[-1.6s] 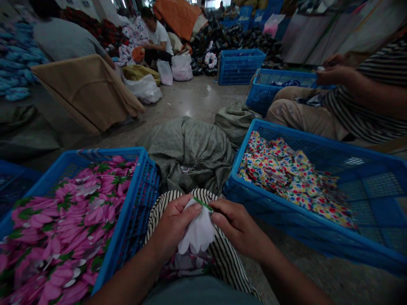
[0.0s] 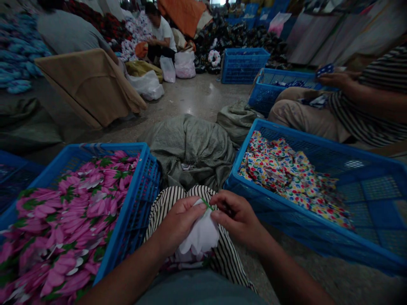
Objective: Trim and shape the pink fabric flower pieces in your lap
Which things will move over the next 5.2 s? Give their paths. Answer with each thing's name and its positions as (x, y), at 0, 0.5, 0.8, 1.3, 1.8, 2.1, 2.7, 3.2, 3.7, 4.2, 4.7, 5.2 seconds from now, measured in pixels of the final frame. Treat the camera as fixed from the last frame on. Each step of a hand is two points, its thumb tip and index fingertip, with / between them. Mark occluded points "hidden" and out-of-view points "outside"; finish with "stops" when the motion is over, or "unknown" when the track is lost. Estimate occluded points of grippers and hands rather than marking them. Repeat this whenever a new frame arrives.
pink and white fabric flower piece with green base: (202, 231) (204, 245) (197, 245) (199, 240) (199, 245) (197, 244) (200, 215) (195, 216) (192, 214) (201, 207) stops
small dark thread snips: (226, 208) (222, 215) (232, 201) (217, 217) (215, 219) (216, 220) (226, 210) (221, 207) (205, 203) (224, 192) (226, 200) (220, 201)
left hand: (208, 204)/(205, 216) (212, 211)/(205, 226) (207, 208)/(202, 223) (205, 208)/(198, 227) (205, 211)/(198, 229) (206, 211)/(199, 229) (197, 198)/(196, 205) (195, 200)/(195, 205) (194, 199)/(195, 204) (192, 197)/(191, 196) (191, 195)/(189, 192) (202, 215)/(194, 203)
right hand: (213, 213)/(213, 208) (222, 219)/(216, 223) (222, 201)/(221, 203) (215, 225)/(208, 222) (212, 229)/(210, 228) (213, 225)/(214, 232) (216, 214)/(216, 207) (211, 204)/(212, 209) (202, 208)/(199, 205) (223, 191)/(213, 194) (217, 204)/(215, 205) (207, 201)/(209, 206)

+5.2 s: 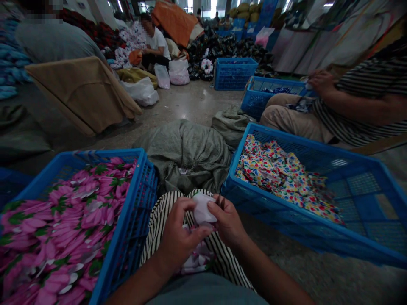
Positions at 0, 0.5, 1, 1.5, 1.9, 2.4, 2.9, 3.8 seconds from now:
pink and white fabric flower piece with green base: (203, 209) (194, 217) (192, 220) (193, 215) (187, 220) (188, 219) (192, 225) (180, 226)
small dark thread snips: (221, 202) (213, 201) (207, 203) (207, 203) (204, 203) (202, 202) (208, 202) (201, 210)
left hand: (205, 217)/(197, 206) (194, 207)/(196, 215) (190, 208)/(190, 215) (184, 207)/(186, 215) (177, 208)/(183, 215) (182, 211)/(184, 218) (182, 212)/(183, 219) (174, 208)/(181, 210)
right hand: (209, 202)/(211, 208) (200, 202)/(202, 205) (195, 208)/(198, 211) (196, 206)/(201, 213) (189, 205)/(198, 214) (189, 206)/(195, 211) (196, 206)/(200, 210) (196, 212)/(197, 215)

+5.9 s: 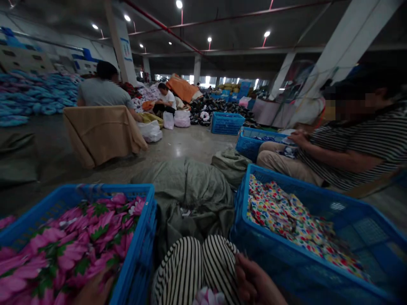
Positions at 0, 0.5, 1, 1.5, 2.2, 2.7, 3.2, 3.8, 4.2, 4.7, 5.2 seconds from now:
small dark thread snips: (245, 256) outside outside (277, 303) hidden hidden hidden hidden hidden hidden hidden
left hand: (117, 272)/(121, 269) outside outside outside outside outside outside outside outside outside outside
right hand: (235, 252)/(238, 266) (268, 300)/outside outside (265, 304)/outside outside outside outside outside outside outside outside

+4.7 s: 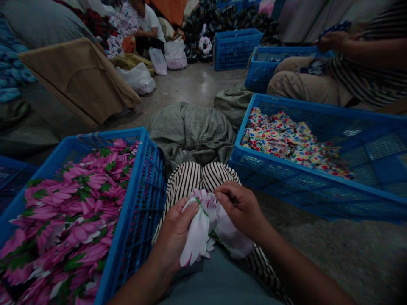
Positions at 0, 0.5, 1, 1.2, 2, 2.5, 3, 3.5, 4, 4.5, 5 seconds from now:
pink and white fabric flower piece with green base: (196, 230) (201, 229) (205, 232) (204, 229) (208, 233) (206, 231) (206, 229) (209, 230) (207, 230) (208, 228) (205, 230)
left hand: (201, 202)/(201, 203) (205, 202)/(207, 202) (208, 202)/(209, 198) (205, 201)/(206, 198) (212, 205)/(217, 199) (208, 203)/(212, 196) (207, 202)/(208, 193) (211, 205)/(214, 201) (209, 201)/(212, 197) (207, 201)/(207, 192) (208, 201)/(210, 194)
right hand: (218, 195)/(215, 199) (214, 215)/(207, 213) (220, 199)/(217, 201) (222, 205)/(216, 201) (220, 218)/(212, 204) (226, 202)/(218, 197) (219, 208)/(214, 220) (217, 211)/(215, 223) (217, 208)/(215, 219) (225, 196)/(220, 209) (218, 214)/(215, 204)

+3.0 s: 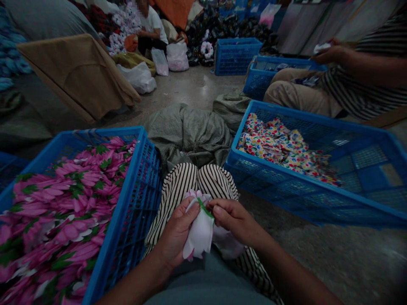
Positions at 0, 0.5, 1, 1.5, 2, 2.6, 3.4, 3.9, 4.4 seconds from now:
left hand: (202, 203)/(203, 194) (205, 206)/(208, 201) (203, 202)/(207, 198) (202, 201)/(202, 193) (203, 202)/(205, 195) (204, 204)/(208, 198) (200, 202)/(203, 196) (202, 203)/(204, 198) unknown
right hand: (212, 208)/(208, 220) (211, 211)/(209, 223) (211, 209)/(209, 219) (219, 197)/(213, 209) (211, 214)/(209, 205) (210, 218)/(207, 209) (223, 196)/(214, 202) (224, 189)/(226, 195) (216, 197)/(218, 207)

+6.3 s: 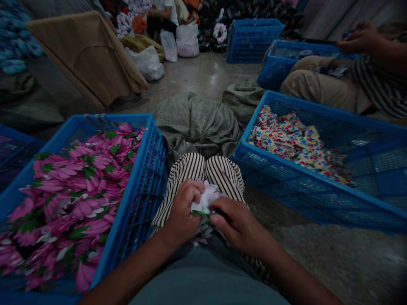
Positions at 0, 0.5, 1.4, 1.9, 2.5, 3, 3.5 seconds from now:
pink and white fabric flower piece with green base: (203, 205) (203, 205) (205, 206) (207, 205) (203, 198) (203, 197) (209, 197)
left hand: (203, 203)/(199, 207) (206, 205)/(202, 208) (206, 206)/(200, 207) (199, 206)/(194, 203) (197, 202)/(187, 203) (197, 200)/(187, 200) (207, 198)/(204, 188)
right hand: (212, 219)/(208, 215) (209, 220)/(211, 223) (213, 222)/(212, 221) (231, 195)/(224, 201) (228, 204)/(218, 201) (224, 204)/(215, 199) (229, 197)/(225, 187)

